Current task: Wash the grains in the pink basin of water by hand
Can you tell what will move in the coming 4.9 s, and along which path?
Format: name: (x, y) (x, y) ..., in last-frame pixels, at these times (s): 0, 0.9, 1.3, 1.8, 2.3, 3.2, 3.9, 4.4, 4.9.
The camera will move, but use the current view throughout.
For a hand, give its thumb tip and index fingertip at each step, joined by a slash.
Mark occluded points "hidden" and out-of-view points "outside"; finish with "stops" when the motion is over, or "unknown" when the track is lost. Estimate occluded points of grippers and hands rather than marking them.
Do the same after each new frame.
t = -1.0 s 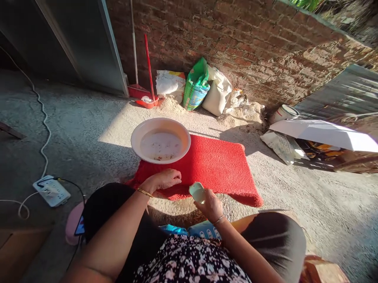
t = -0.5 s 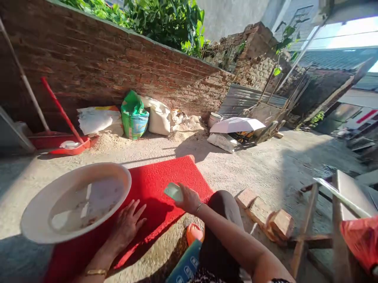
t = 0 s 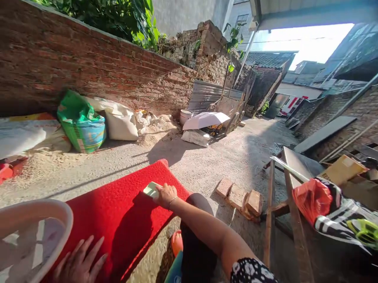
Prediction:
light green scrub brush: (153, 190) (137, 179) (107, 190) (179, 162) (166, 173) (127, 202) (114, 213) (141, 194) (152, 179)
right hand: (150, 202)/(154, 190) (138, 185)/(143, 177) (110, 196)/(114, 187) (174, 165)/(181, 165) unknown

